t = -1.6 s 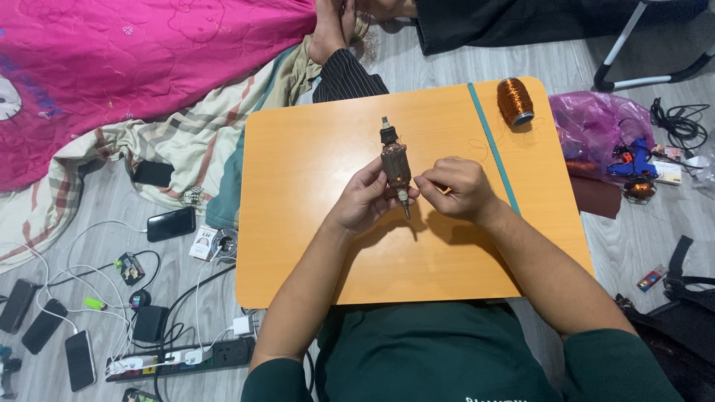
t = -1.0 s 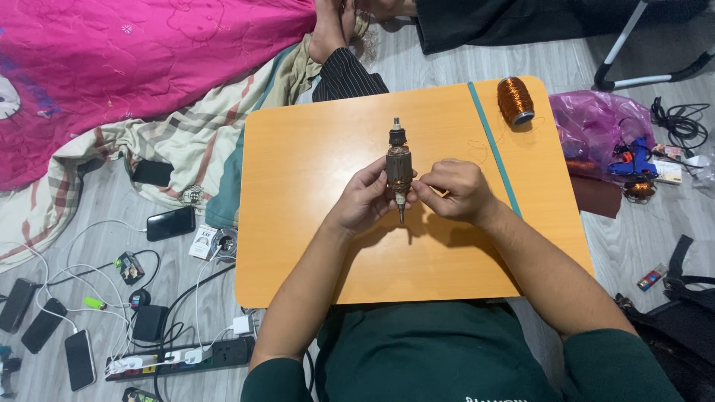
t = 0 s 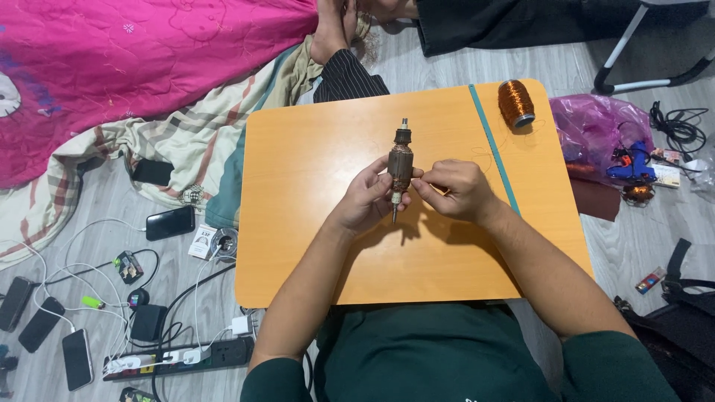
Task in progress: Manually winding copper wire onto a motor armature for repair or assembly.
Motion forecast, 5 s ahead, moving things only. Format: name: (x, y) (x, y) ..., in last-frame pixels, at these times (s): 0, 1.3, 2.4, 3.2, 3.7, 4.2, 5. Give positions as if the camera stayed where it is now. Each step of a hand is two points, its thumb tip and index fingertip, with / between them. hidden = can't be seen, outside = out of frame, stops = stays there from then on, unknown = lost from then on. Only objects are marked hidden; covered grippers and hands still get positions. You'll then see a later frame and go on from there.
right hand: (416, 180)/(425, 191) (419, 179)/(426, 192) (416, 178)/(424, 191) (418, 177)/(425, 190) (421, 172)/(428, 186) stops

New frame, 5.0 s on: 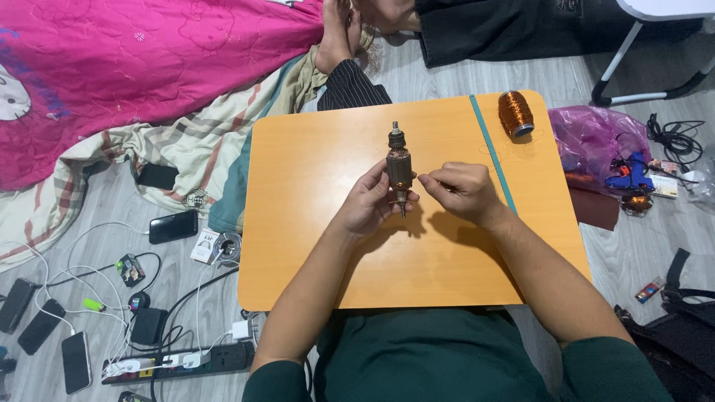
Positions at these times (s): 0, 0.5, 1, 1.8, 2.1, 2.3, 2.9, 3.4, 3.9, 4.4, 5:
left hand: (384, 174)/(396, 155) (387, 173)/(401, 155) (394, 178)/(403, 164) (390, 174)/(403, 158) (397, 178)/(409, 162) (395, 177)/(406, 160) (386, 176)/(398, 161) (398, 182)/(413, 170) (394, 177)/(407, 165) stops
right hand: (424, 174)/(432, 190) (422, 177)/(430, 192) (421, 177)/(430, 190) (421, 179)/(429, 190) (420, 182)/(426, 193) (423, 175)/(430, 188) (418, 182)/(421, 192) (412, 188)/(417, 198) (415, 185)/(420, 195) stops

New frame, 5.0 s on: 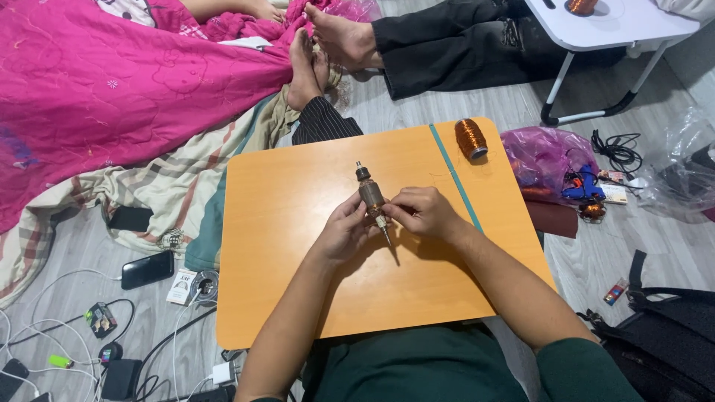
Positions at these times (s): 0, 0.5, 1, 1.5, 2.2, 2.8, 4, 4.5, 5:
right hand: (385, 208)/(393, 215) (386, 204)/(394, 213) (392, 205)/(398, 214) (401, 204)/(400, 195) (604, 222)/(602, 228) (518, 245)/(544, 247) (521, 243)/(555, 249) stops

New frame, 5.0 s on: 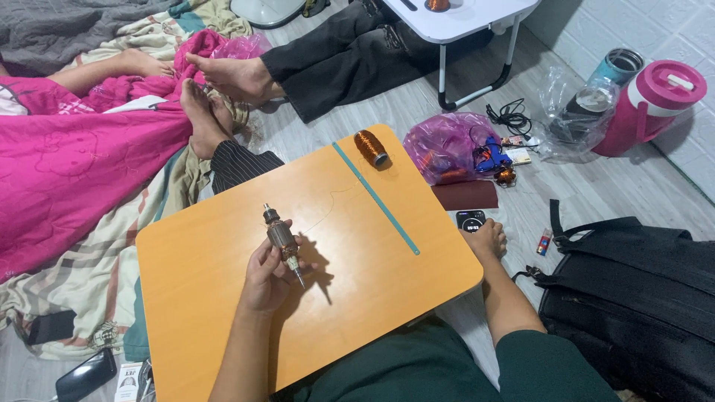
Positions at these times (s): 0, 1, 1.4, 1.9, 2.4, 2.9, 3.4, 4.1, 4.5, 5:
motor armature: (281, 238) (283, 238) (282, 236) (279, 229) (289, 230) (287, 227) (295, 226) (295, 227) (296, 223) (302, 220)
left hand: (275, 246)/(288, 221) (276, 245)/(290, 221) (278, 246)/(287, 222) (279, 237)/(283, 223) (296, 241)/(295, 217) (290, 241)/(294, 220) (294, 239)/(298, 220) (299, 235)/(297, 214) (291, 230)/(295, 212) (287, 225)/(298, 210)
right hand: (455, 228)/(486, 222) (457, 229)/(484, 220) (521, 156)/(523, 144) (287, 244)/(289, 231) (304, 232)/(303, 231) (301, 231)/(303, 237) (307, 236)/(313, 244) (300, 244)/(315, 248) (304, 235)/(320, 241) (309, 227)/(324, 235)

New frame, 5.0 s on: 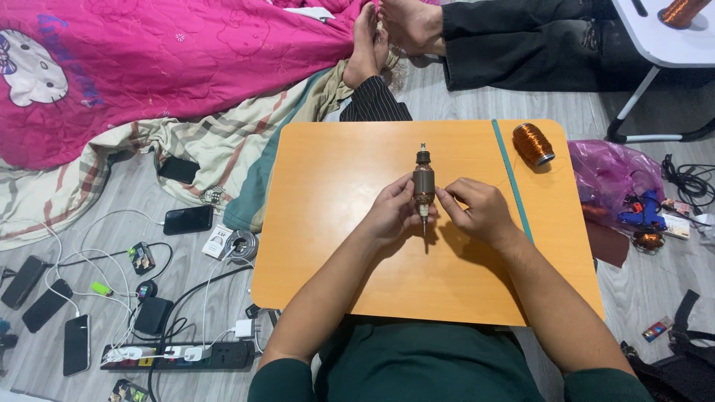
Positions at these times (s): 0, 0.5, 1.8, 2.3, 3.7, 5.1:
spool of copper wire: (533, 145) (531, 148) (524, 154) (522, 154) (517, 165) (503, 178)
teal hacksaw blade: (513, 183) (513, 183) (513, 183) (513, 183) (513, 183) (514, 205)
left hand: (409, 181)/(422, 172) (420, 188)/(423, 176) (412, 186)/(427, 172) (423, 190)/(431, 174) (418, 186)/(419, 170) (399, 174)/(419, 177)

